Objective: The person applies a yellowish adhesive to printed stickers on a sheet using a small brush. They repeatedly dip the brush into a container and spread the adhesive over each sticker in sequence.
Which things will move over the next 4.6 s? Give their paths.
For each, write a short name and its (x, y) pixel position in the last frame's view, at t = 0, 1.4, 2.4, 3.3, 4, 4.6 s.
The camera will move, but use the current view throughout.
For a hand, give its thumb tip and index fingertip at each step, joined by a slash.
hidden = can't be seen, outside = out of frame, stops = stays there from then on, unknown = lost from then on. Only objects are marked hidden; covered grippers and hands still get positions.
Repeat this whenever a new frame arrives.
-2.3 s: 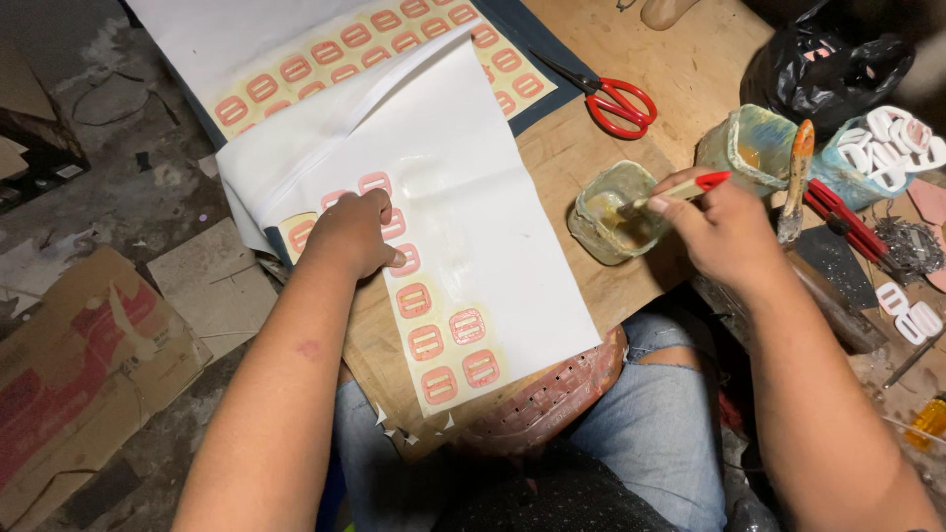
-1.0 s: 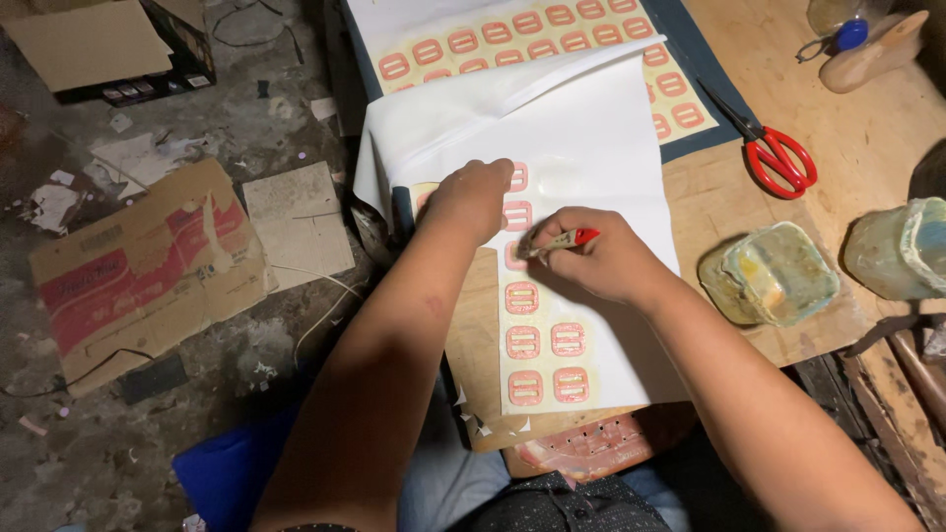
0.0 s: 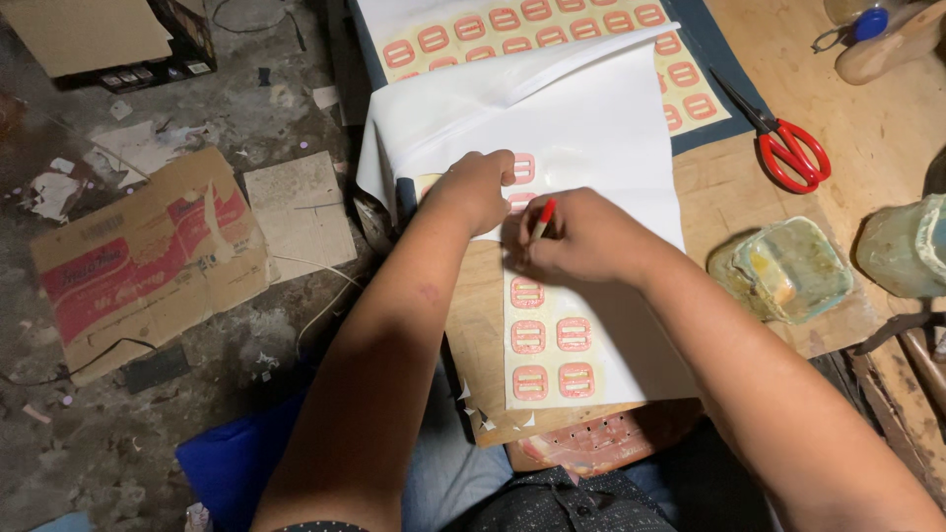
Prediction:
small brush with red-tipped handle: (540, 226) (572, 219) (566, 267) (542, 286) (581, 273) (867, 261)
right hand: (540, 248)/(535, 243) (565, 236)/(555, 226) (552, 277)/(543, 264) (530, 299)/(524, 288) (569, 284)/(568, 270) (836, 259)/(855, 247)

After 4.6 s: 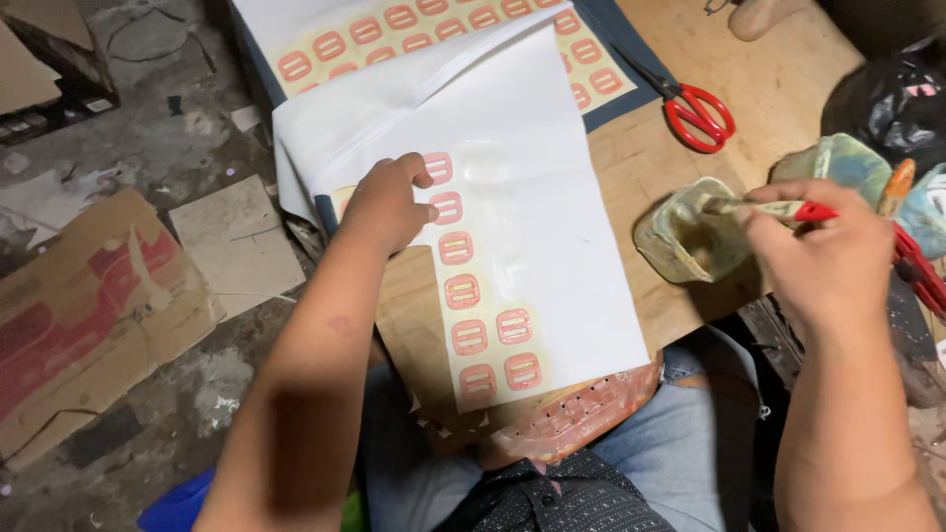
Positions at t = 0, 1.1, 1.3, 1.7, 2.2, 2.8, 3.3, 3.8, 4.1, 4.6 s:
small brush with red-tipped handle: (772, 210) (705, 237) (695, 241) (675, 258) (524, 235) (499, 200) (474, 207) (422, 307) (437, 305) (526, 251)
right hand: (745, 212)/(759, 198) (687, 245)/(701, 227) (675, 246)/(686, 230) (661, 267)/(667, 250) (514, 245)/(512, 234) (497, 207)/(492, 193) (469, 219)/(469, 208) (412, 348)/(411, 319) (446, 324)/(430, 297) (516, 257)/(515, 251)

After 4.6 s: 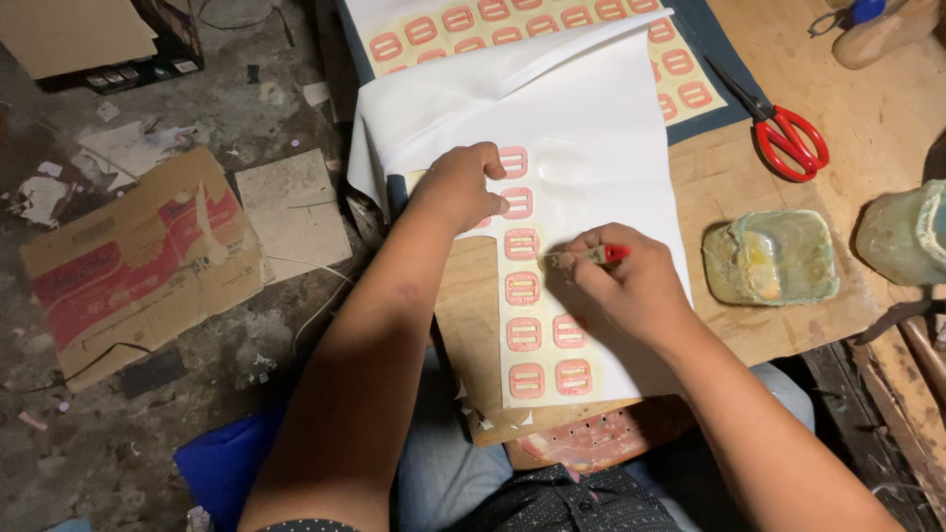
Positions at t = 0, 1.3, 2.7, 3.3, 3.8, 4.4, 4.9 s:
small brush with red-tipped handle: (587, 257) (562, 226) (556, 240) (559, 243) (582, 241) (581, 250) (569, 282)
right hand: (576, 262)/(575, 256) (558, 242)/(557, 226) (548, 248)/(541, 240) (556, 249)/(555, 237) (568, 242)/(573, 238) (567, 243)/(571, 245) (559, 293)/(558, 280)

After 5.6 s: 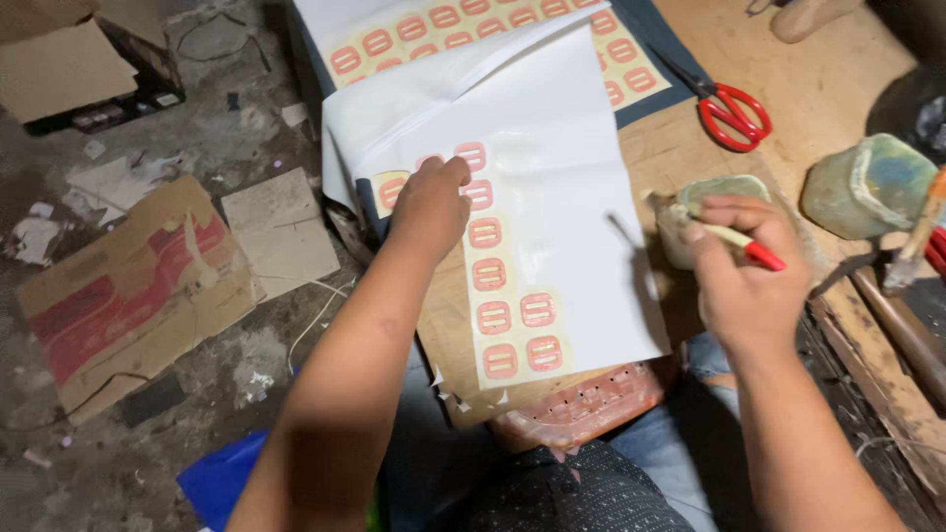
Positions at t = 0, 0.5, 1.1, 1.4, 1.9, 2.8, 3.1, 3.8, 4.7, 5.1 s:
small brush with red-tipped handle: (718, 233) (700, 206) (686, 213) (761, 204) (570, 149) (512, 150) (508, 190) (489, 182) (513, 171) (529, 175)
left hand: (462, 200)/(465, 176) (496, 236)/(489, 190) (628, 278)/(611, 181) (491, 252)/(439, 191) (406, 292)/(366, 261) (461, 263)/(471, 237) (466, 260)/(470, 239) (469, 265)/(474, 248) stops
right hand: (694, 232)/(705, 224) (695, 217)/(702, 196) (679, 224)/(686, 208) (755, 204)/(748, 199) (562, 142)/(559, 144) (498, 154)/(503, 150) (505, 195)/(505, 189) (486, 198)/(480, 194) (516, 187)/(509, 184) (528, 189)/(522, 186)

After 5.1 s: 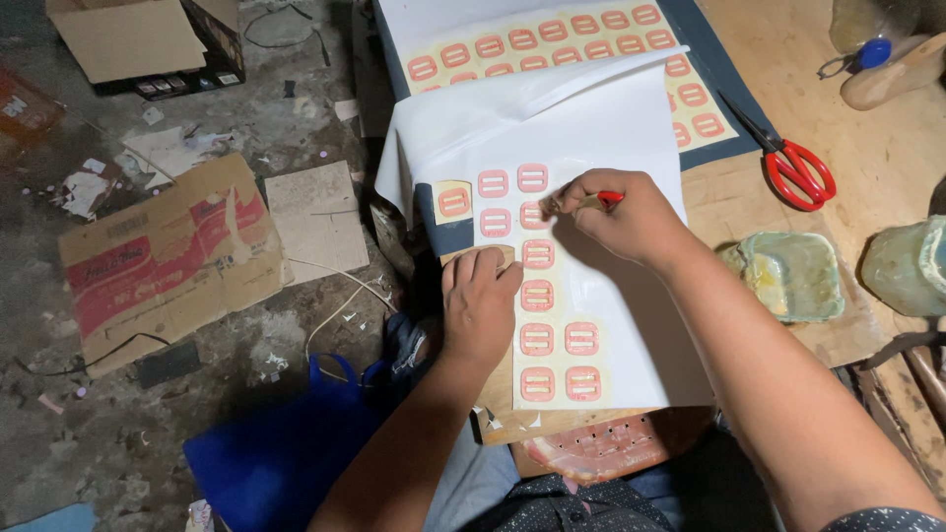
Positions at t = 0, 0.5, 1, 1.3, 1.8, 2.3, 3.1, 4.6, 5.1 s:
small brush with red-tipped handle: (582, 202) (593, 213) (595, 225) (581, 211) (587, 222) (813, 260) (802, 231) (545, 207) (534, 193)
right hand: (579, 216)/(573, 212) (584, 220)/(581, 221) (586, 237)/(581, 230) (574, 221)/(569, 215) (578, 228)/(580, 217) (798, 265)/(817, 251) (802, 223)/(799, 221) (544, 227)/(535, 217) (538, 213)/(531, 207)

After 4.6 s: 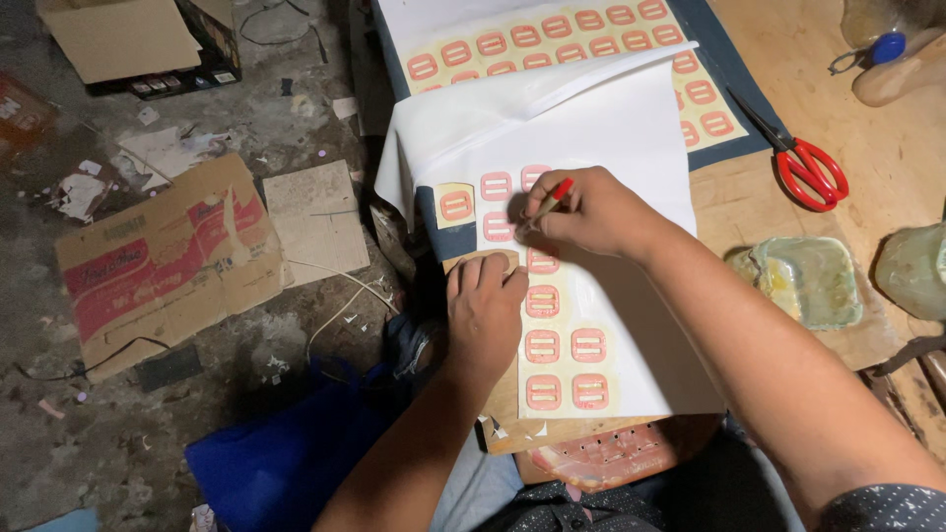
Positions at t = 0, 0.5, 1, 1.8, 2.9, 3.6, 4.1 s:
small brush with red-tipped handle: (545, 207) (535, 192) (589, 193) (584, 227) (588, 186) (587, 197) (557, 239)
left hand: (516, 287)/(523, 272) (515, 288)/(522, 273) (519, 285)/(524, 269) (516, 292)/(520, 265) (504, 305)/(512, 292) (494, 314)/(508, 283) (480, 291)/(450, 248)
right hand: (545, 227)/(536, 217) (539, 213)/(532, 207) (596, 210)/(581, 205) (573, 240)/(575, 227) (581, 181)/(573, 183) (577, 194)/(571, 190) (548, 242)/(552, 231)

